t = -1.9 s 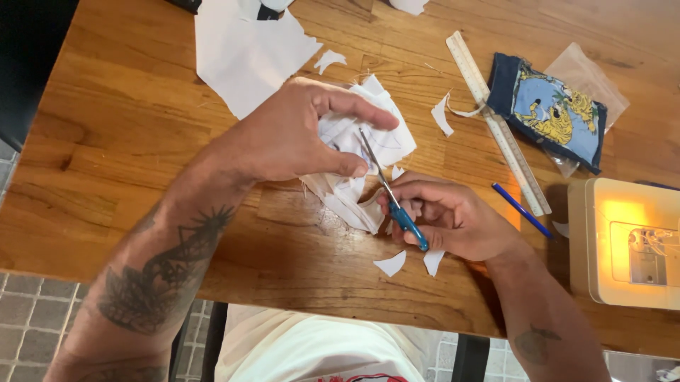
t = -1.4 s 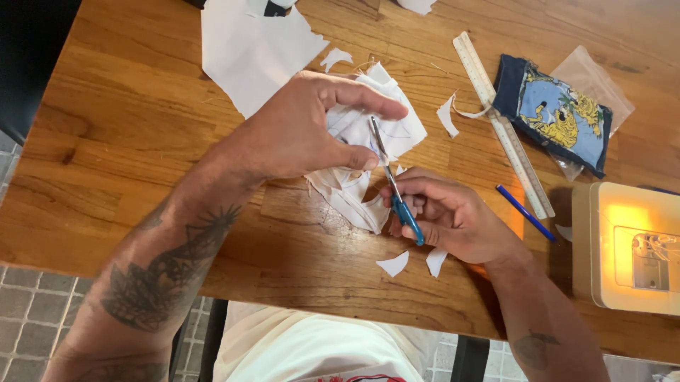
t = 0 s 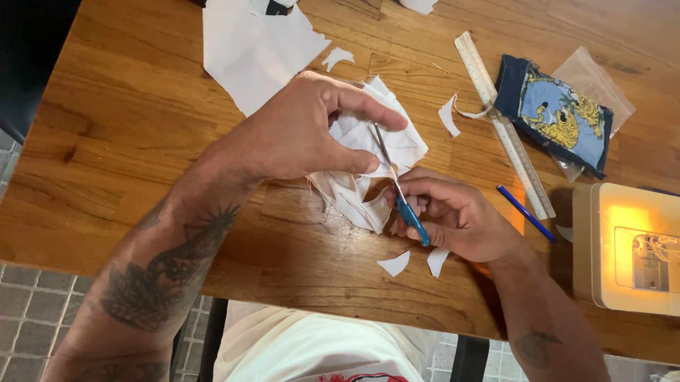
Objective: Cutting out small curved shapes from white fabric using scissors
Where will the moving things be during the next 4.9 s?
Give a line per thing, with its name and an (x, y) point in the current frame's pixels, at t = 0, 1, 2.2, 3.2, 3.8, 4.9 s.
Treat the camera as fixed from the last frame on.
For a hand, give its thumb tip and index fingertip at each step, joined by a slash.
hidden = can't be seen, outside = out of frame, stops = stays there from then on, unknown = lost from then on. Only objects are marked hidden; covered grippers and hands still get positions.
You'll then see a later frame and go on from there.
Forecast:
blue-handled scissors: (401, 194) (400, 196) (461, 133) (413, 151) (422, 118) (406, 103)
white fabric piece with pen-marked curves: (367, 149) (369, 149) (424, 91) (358, 173) (357, 150) (336, 123)
left hand: (375, 169)/(403, 128) (371, 170)/(404, 129) (426, 203)/(441, 87) (388, 146)/(400, 125) (377, 113)/(376, 106) (365, 83)/(360, 82)
right hand: (410, 235)/(393, 196) (411, 239)/(393, 198) (446, 178)/(447, 139) (436, 188)/(403, 153) (435, 162)/(414, 120) (413, 137)/(401, 105)

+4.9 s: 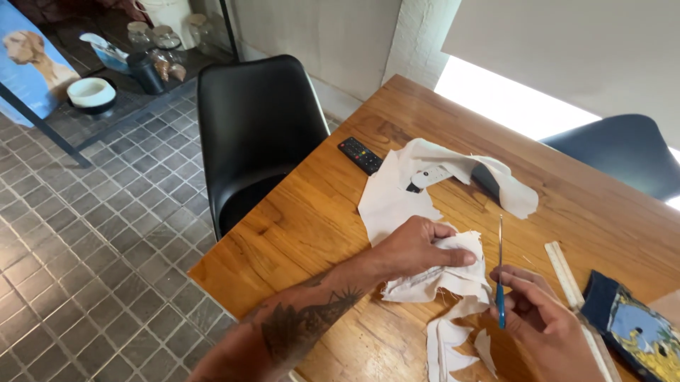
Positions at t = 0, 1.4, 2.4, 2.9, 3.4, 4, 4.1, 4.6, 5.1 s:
blue-handled scissors: (499, 282) (488, 286) (473, 295) (477, 294) (478, 291) (476, 302) (475, 303) (473, 306) (471, 310)
white fabric piece with pen-marked curves: (444, 278) (433, 260) (434, 274) (435, 277) (435, 276) (431, 278) (431, 279) (426, 282) (421, 286)
left hand: (475, 259)/(469, 257) (455, 237)/(448, 239) (452, 260)/(443, 236) (454, 265)/(442, 238) (460, 262)/(455, 250) (455, 260)/(440, 263) (455, 259)/(436, 262) (456, 268)/(454, 268) (454, 271)/(456, 269)
right hand: (502, 312)/(495, 282) (492, 313)/(482, 278) (481, 325)/(477, 283) (485, 325)/(479, 283) (492, 320)/(480, 286) (485, 330)/(470, 297) (483, 331)/(469, 298) (477, 343)/(466, 299) (479, 346)/(467, 308)

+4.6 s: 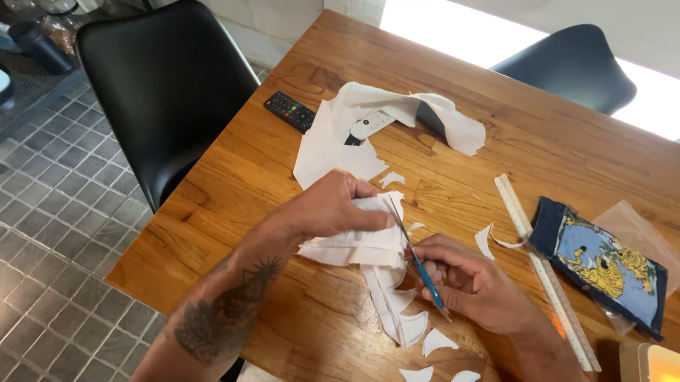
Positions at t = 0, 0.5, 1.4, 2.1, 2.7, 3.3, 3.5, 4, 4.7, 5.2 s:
blue-handled scissors: (415, 259) (415, 263) (430, 237) (417, 238) (409, 245) stops
white fabric piece with pen-marked curves: (363, 243) (358, 248) (405, 200) (395, 182) (376, 176) (383, 186) (380, 183) (375, 177) stops
left hand: (393, 223)/(393, 222) (389, 227)/(393, 224) (385, 171)/(413, 243) (397, 189)/(402, 162) (400, 188)/(388, 165) (407, 196)/(399, 181) (404, 196)/(395, 181) (400, 188)/(388, 169) stops
right hand: (423, 295)/(408, 253) (425, 297)/(410, 261) (436, 278)/(427, 235) (416, 272)/(409, 235) (404, 285)/(400, 246) (407, 284)/(409, 242) (406, 284)/(403, 244) (404, 286)/(402, 245) (404, 280)/(404, 243) (405, 279)/(401, 242)

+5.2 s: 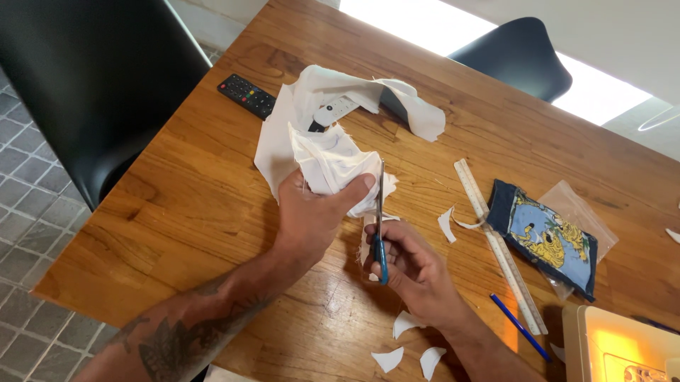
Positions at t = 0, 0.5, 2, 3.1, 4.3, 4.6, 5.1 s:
blue-handled scissors: (378, 230) (383, 227) (386, 227) (400, 247) (389, 258) (384, 271) (384, 271)
white fabric piece with pen-marked curves: (339, 168) (345, 171) (351, 178) (359, 171) (361, 196) (353, 205) (354, 208)
left hand: (370, 176)/(355, 160) (376, 181)/(363, 168) (378, 192)/(368, 178) (360, 191)/(366, 168) (352, 228)/(360, 203) (337, 243)/(348, 217) (336, 247)/(360, 210)
right hand: (374, 267)/(369, 231) (377, 267)/(373, 228) (380, 265)/(374, 229) (424, 282)/(387, 259) (408, 295)/(387, 256) (409, 311)/(377, 272) (404, 309)/(373, 276)

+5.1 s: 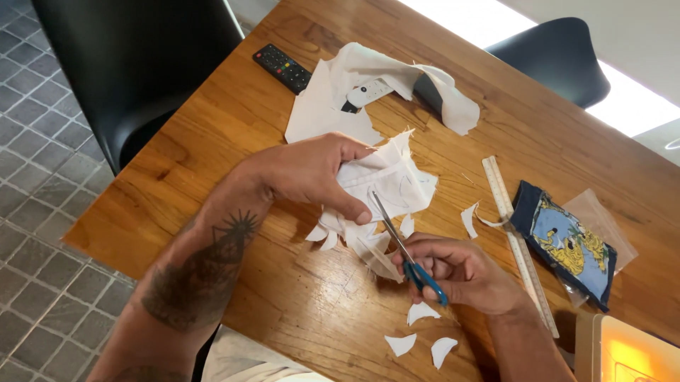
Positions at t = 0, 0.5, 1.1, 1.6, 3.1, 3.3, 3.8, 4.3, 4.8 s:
blue-handled scissors: (407, 256) (403, 258) (398, 266) (394, 272) (408, 239) (406, 237) (402, 233) (407, 229) (406, 226)
white fabric piece with pen-marked curves: (386, 189) (388, 196) (392, 207) (395, 216) (401, 183) (393, 183) (396, 184) (398, 179) (401, 177)
left hand: (365, 225)/(389, 192) (367, 230)/(386, 204) (364, 244)/(392, 213) (359, 247)/(389, 228) (382, 211)/(416, 151) (384, 208)/(417, 149) (387, 210)/(420, 149) (394, 208)/(422, 142) (397, 200)/(421, 135)
right hand: (425, 294)/(395, 260) (422, 296)/(398, 258) (422, 304)/(395, 265) (422, 309)/(392, 272) (419, 279)/(399, 242) (417, 278)/(399, 237) (409, 275)/(396, 235) (410, 271)/(398, 230) (408, 267)/(394, 231)

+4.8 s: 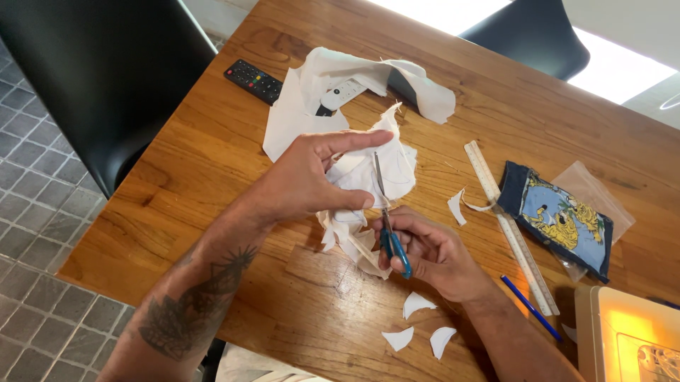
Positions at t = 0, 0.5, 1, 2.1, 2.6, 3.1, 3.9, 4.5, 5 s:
blue-handled scissors: (387, 224) (388, 223) (388, 224) (394, 231) (425, 186) (423, 187) (457, 179) (417, 210) (416, 195)
white fabric piece with pen-marked curves: (372, 176) (376, 175) (376, 178) (340, 180) (378, 170) (375, 159) (382, 169) (367, 221) (369, 202)
left hand: (370, 200)/(387, 132) (375, 207)/(391, 138) (375, 212)/(393, 142) (352, 136)/(354, 124) (380, 177)/(369, 133) (389, 187)/(369, 130) (291, 107)/(365, 116) (374, 210)/(383, 186) (381, 189)/(380, 182)
right hand: (392, 264)/(376, 230) (390, 262)/(375, 227) (391, 262)/(378, 227) (411, 267)/(392, 235) (419, 224)/(416, 190) (425, 226)/(411, 188) (444, 235)/(457, 190) (419, 247)/(410, 209) (414, 232)/(409, 192)

